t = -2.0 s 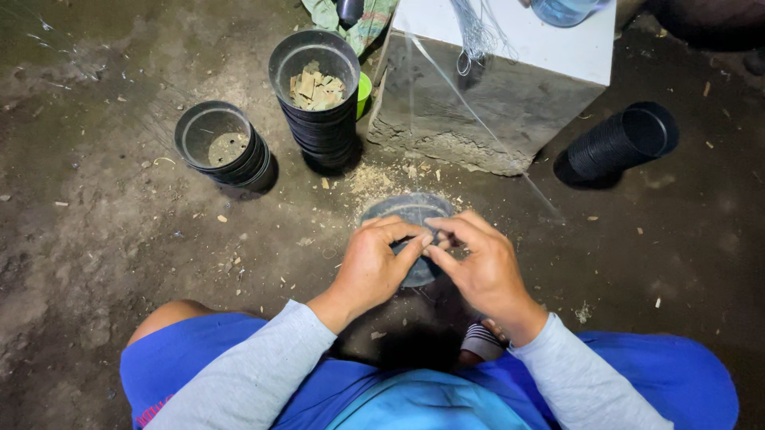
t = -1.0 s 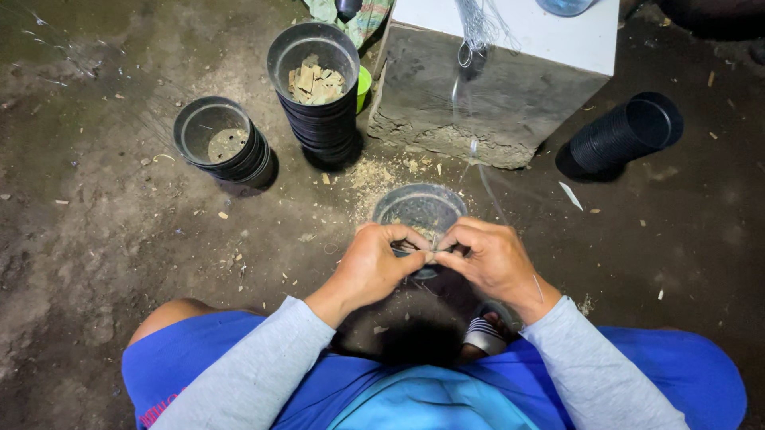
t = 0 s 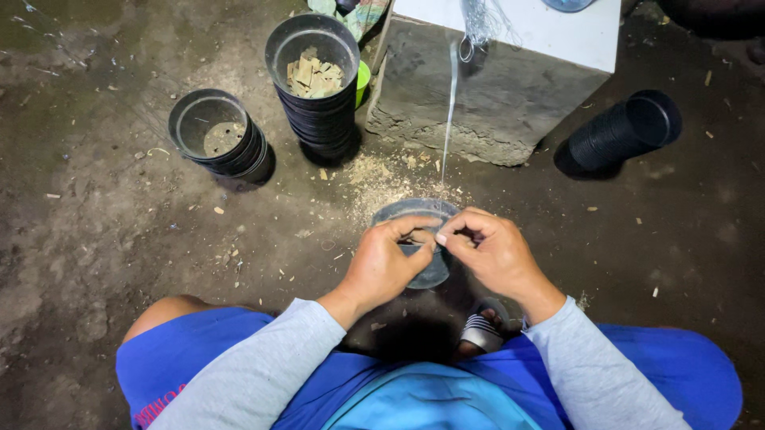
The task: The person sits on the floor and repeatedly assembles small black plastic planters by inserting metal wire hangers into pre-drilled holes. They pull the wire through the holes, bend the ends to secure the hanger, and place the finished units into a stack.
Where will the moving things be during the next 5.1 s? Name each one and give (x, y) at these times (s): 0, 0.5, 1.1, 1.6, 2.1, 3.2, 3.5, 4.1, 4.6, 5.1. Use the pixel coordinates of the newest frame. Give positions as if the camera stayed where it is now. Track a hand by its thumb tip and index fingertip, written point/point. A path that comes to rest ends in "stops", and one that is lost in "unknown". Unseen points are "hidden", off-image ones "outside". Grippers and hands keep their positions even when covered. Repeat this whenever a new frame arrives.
black plastic planter pot: (418, 244) (419, 247) (413, 237) (418, 261) (415, 248) (396, 251) (417, 274) (437, 271) (438, 253) (445, 252)
three-strand wire hanger: (448, 137) (424, 128) (452, 130) (457, 139) (465, 137) (422, 100) (427, 120) (423, 131) (415, 132) (387, 150)
left hand: (434, 244)/(437, 222) (426, 232)/(426, 230) (433, 241)/(434, 238) (429, 242)/(430, 238) (417, 225)/(416, 222) (357, 175)/(364, 178) (377, 193)/(384, 197) (440, 253)/(440, 237) (421, 233)/(429, 230) (425, 235)/(441, 222)
right hand: (443, 239)/(443, 238) (442, 244)/(441, 242) (429, 247)/(448, 241) (431, 265)/(433, 256) (438, 244)/(444, 231) (478, 208)/(469, 202) (472, 212)/(461, 209) (467, 203)/(462, 198) (474, 212)/(470, 206) (462, 229)/(458, 223)

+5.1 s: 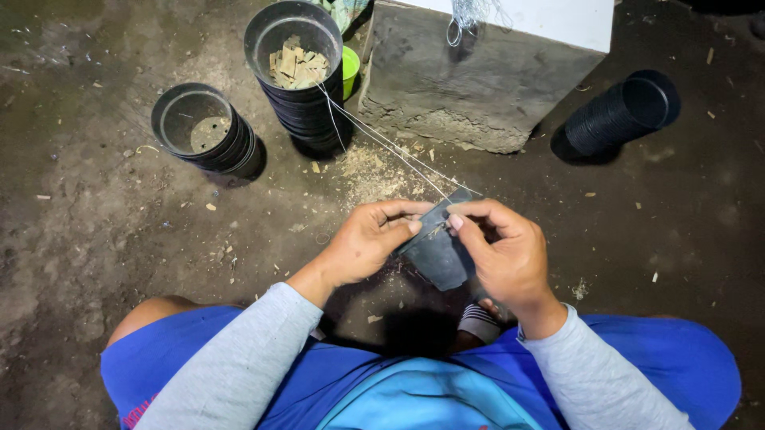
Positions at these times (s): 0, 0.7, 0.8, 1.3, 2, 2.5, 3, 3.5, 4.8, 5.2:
black plastic planter pot: (439, 244) (444, 261) (443, 261) (438, 268) (448, 270) (475, 265) (478, 258) (491, 255) (438, 259) (441, 219)
three-strand wire hanger: (377, 141) (409, 120) (414, 119) (411, 134) (416, 132) (400, 113) (394, 106) (398, 94) (426, 119) (450, 89)
left hand: (418, 227)/(434, 213) (424, 228)/(436, 219) (422, 227)/(435, 220) (436, 250)/(442, 240) (433, 252)/(438, 249) (426, 255)/(432, 248) (422, 242)/(428, 233) (424, 251)/(446, 225) (437, 241)/(444, 232) (440, 256)/(441, 243)
right hand: (455, 219)/(451, 213) (479, 190)/(478, 182) (477, 188)/(477, 181) (459, 199)/(460, 191) (472, 191)/(469, 188) (509, 169)/(503, 168) (510, 163)/(503, 160) (519, 160)/(511, 154) (469, 180)/(468, 178) (498, 186)/(498, 182)

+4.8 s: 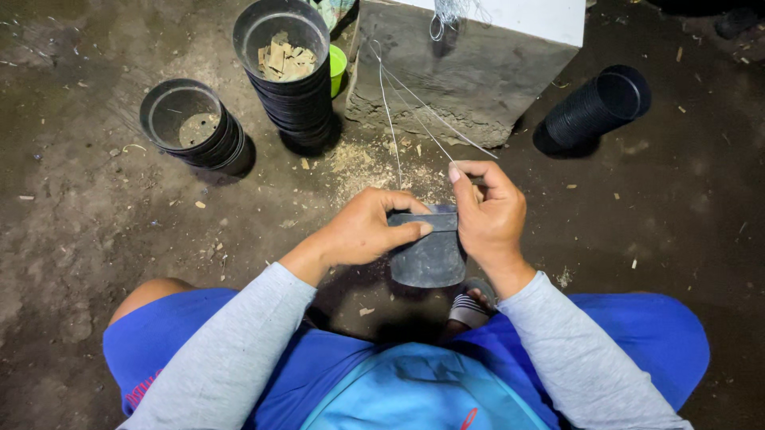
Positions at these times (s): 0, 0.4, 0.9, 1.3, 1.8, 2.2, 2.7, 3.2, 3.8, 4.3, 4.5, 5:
black plastic planter pot: (427, 248) (429, 208) (410, 172) (409, 167) (416, 184) (412, 194) (410, 176) (399, 177) (399, 190) (398, 182) (392, 181) (373, 160)
three-strand wire hanger: (412, 112) (434, 82) (444, 80) (436, 84) (432, 76) (421, 77) (425, 80) (427, 75) (407, 86) (408, 81) (411, 85) (349, 84)
left hand: (426, 231)/(432, 223) (428, 244)/(430, 231) (415, 234)/(419, 219) (417, 229)/(419, 215) (401, 224)/(404, 206) (407, 229)/(407, 219) (415, 233)/(413, 222) (411, 233)/(409, 218) (416, 229)/(415, 216) (412, 228)/(411, 218) (410, 226)/(407, 218) (398, 206)/(393, 199)
right hand: (455, 171)/(454, 169) (482, 175)/(482, 172) (476, 182)/(477, 177) (453, 192)/(455, 187) (465, 179)/(466, 181) (461, 180)/(461, 182) (460, 182)/(461, 183) (455, 182)/(453, 181) (449, 186)/(448, 187) (446, 194)/(445, 194) (440, 195)/(439, 194) (521, 86)/(505, 88)

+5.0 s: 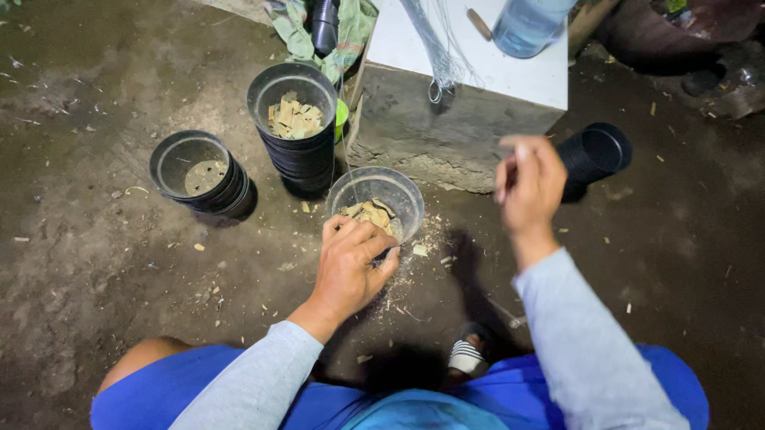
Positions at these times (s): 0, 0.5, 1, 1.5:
black plastic planter pot: (374, 208) (367, 194) (365, 188) (379, 207)
three-strand wire hanger: (353, 137) (325, 134) (329, 120) (265, 146)
small brown stick tool: (478, 24) (478, 24) (481, 28) (495, 152)
left hand: (398, 253)/(393, 245) (391, 241)/(390, 233) (391, 234)/(390, 227) (385, 218)/(382, 209)
right hand: (513, 142)/(498, 143) (477, 12)/outside (469, 15)/(495, 0) (499, 153)/(486, 144)

